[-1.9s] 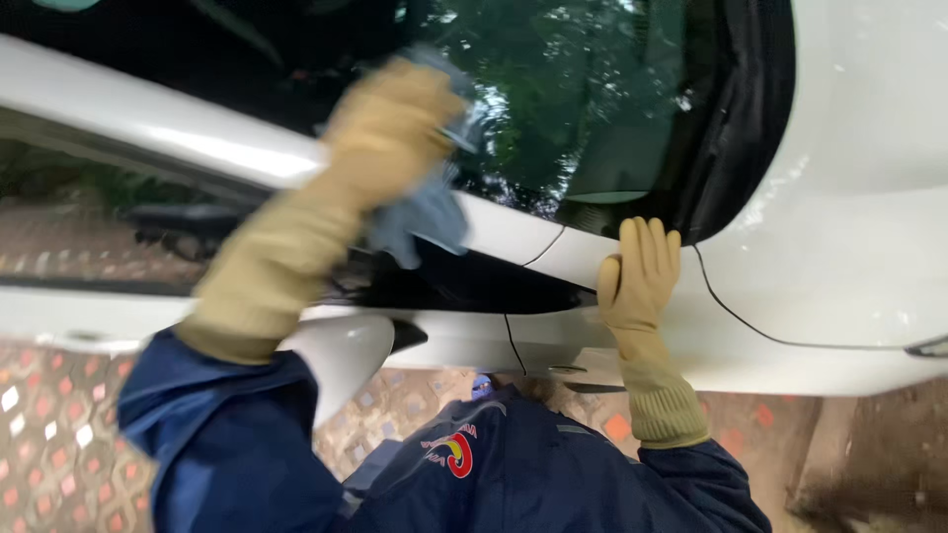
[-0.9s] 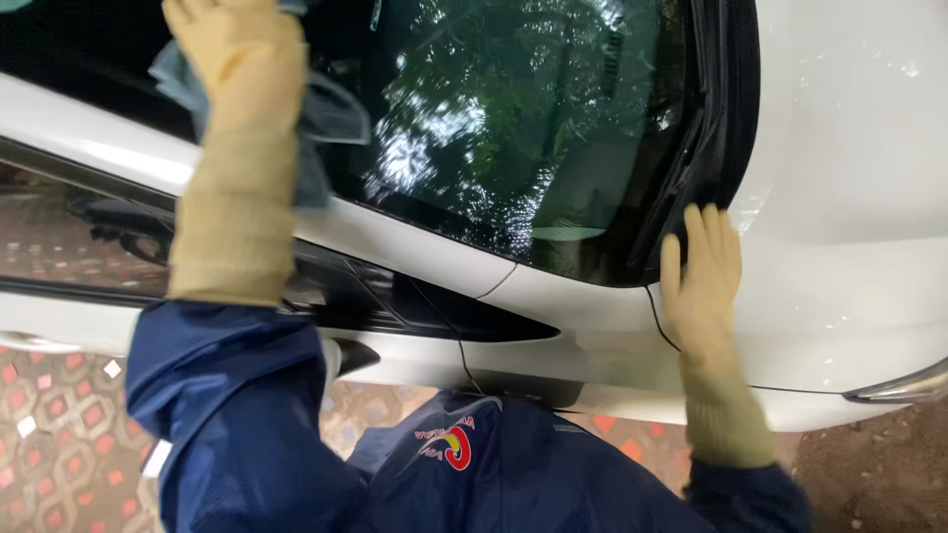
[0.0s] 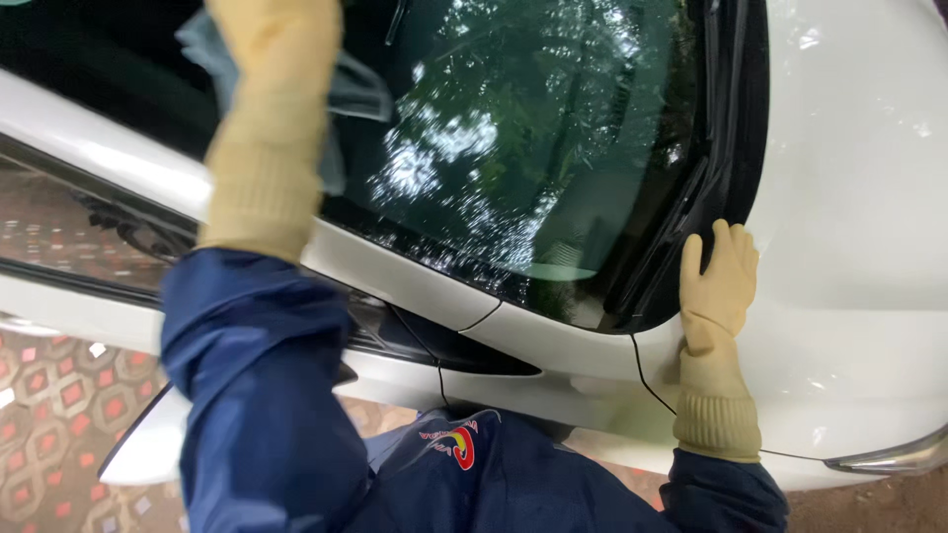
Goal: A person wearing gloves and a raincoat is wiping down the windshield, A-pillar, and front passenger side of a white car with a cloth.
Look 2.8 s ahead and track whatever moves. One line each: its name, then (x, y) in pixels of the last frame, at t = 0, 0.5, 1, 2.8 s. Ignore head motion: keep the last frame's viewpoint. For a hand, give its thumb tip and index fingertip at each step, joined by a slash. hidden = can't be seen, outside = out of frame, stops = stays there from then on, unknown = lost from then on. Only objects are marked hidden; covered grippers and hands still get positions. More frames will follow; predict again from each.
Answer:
blue cleaning cloth: hidden (502, 154) (473, 68) (378, 139)
right hand: (698, 246)/(711, 239) (701, 246)/(709, 241) (701, 249)/(708, 241) (718, 251)/(740, 226)

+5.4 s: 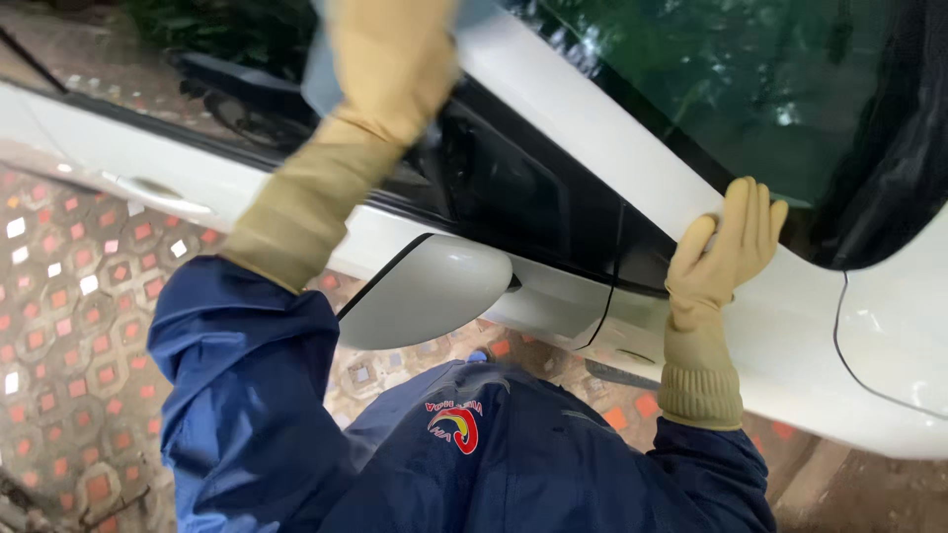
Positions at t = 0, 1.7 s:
blue cleaning cloth: (382, 37) (353, 91)
left hand: (432, 70)/(449, 93) (399, 133)/(410, 124)
right hand: (731, 226)/(723, 218) (529, 134)/(587, 83)

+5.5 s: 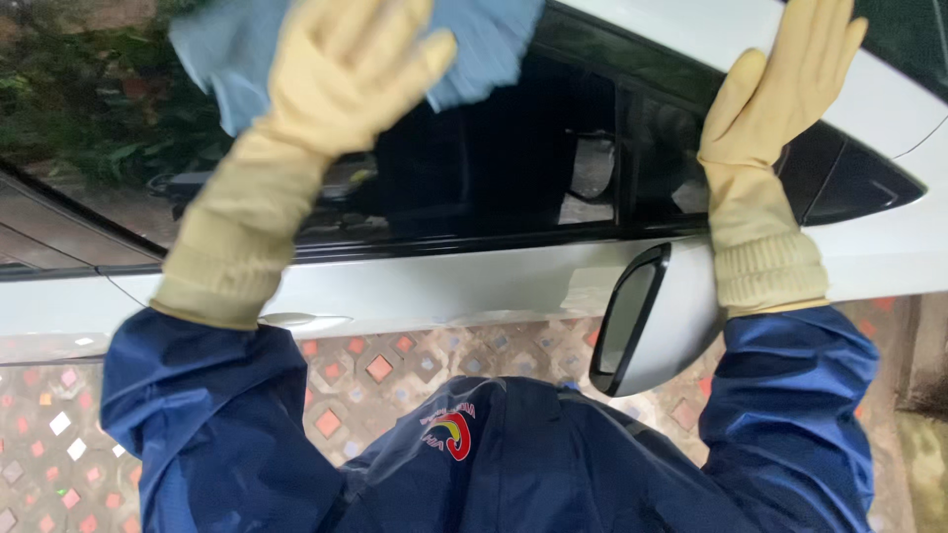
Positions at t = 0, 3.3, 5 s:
blue cleaning cloth: (355, 41) (33, 60) hidden
left hand: (418, 72)/(449, 53) (139, 67)/(159, 36) unknown
right hand: (758, 62)/outside (590, 139)/(635, 111) (593, 133)/(642, 106)

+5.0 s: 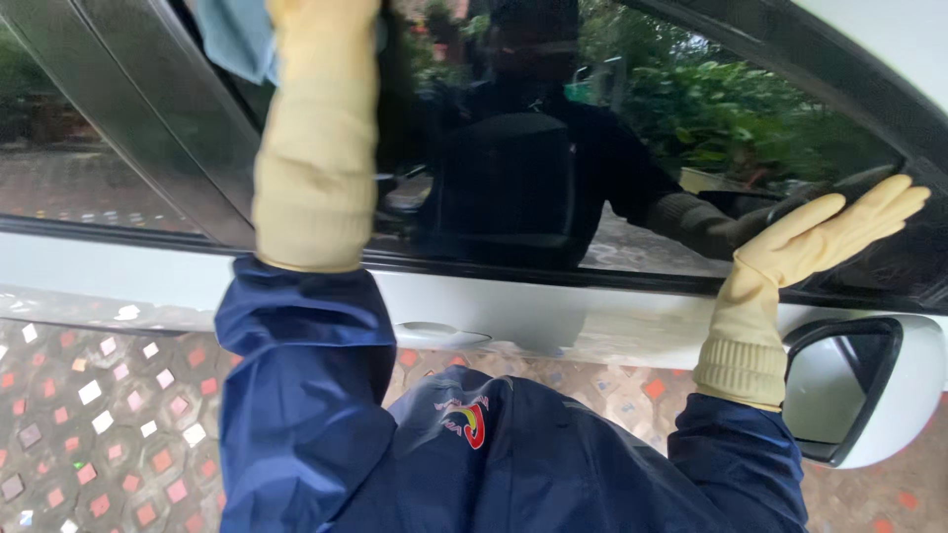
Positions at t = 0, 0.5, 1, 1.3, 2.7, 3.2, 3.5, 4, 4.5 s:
blue cleaning cloth: hidden (293, 34) (559, 98) (545, 283) (669, 149) (661, 285) (422, 264) (332, 235) hidden
right hand: (844, 208)/(907, 191) (841, 216)/(904, 201) (838, 222)/(903, 206) (813, 247)/(870, 222) (698, 341)/(722, 319) (690, 362)/(715, 343) (704, 308)/(744, 289) (686, 220)/(739, 199) (679, 223)/(731, 203)

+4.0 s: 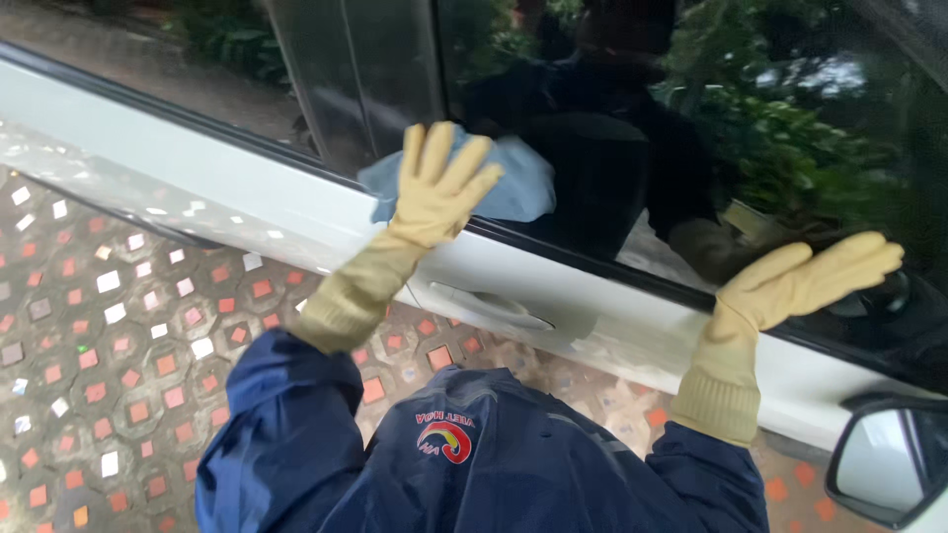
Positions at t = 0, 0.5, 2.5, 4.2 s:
blue cleaning cloth: (459, 181) hidden outside (222, 55)
right hand: (810, 255)/(876, 246) (799, 256)/(865, 248) (577, 176)/(616, 153) (440, 142)/(481, 110)

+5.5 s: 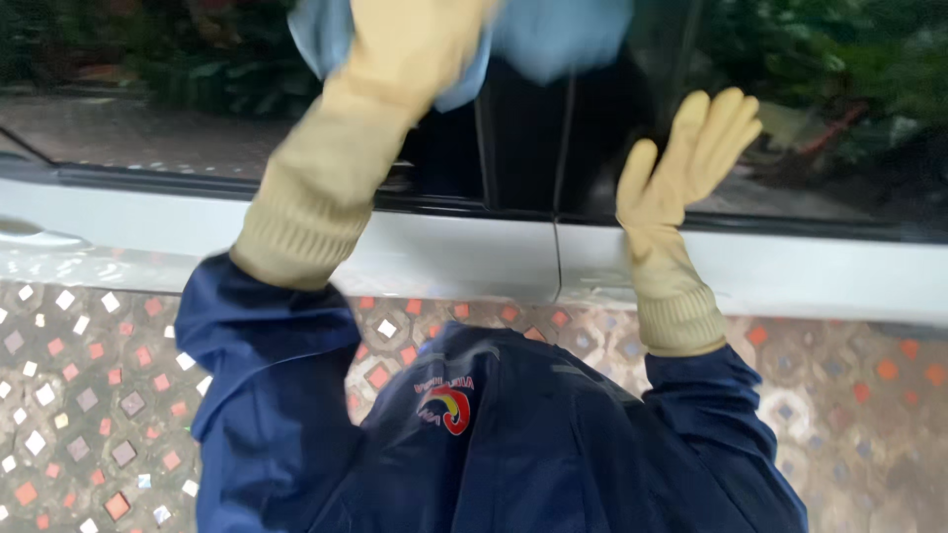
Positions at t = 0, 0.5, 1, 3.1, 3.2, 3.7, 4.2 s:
blue cleaning cloth: (467, 30) (485, 236) (393, 78) outside outside (96, 81) outside
left hand: (432, 16)/(455, 40) (548, 258)/(556, 255) (414, 54)/(422, 130) outside outside (111, 47)/(109, 22) outside
right hand: (645, 147)/(702, 103) (659, 149)/(701, 101) (660, 144)/(706, 100) (547, 122)/(585, 86) (537, 123)/(572, 90) (542, 121)/(573, 87) (540, 121)/(580, 85)

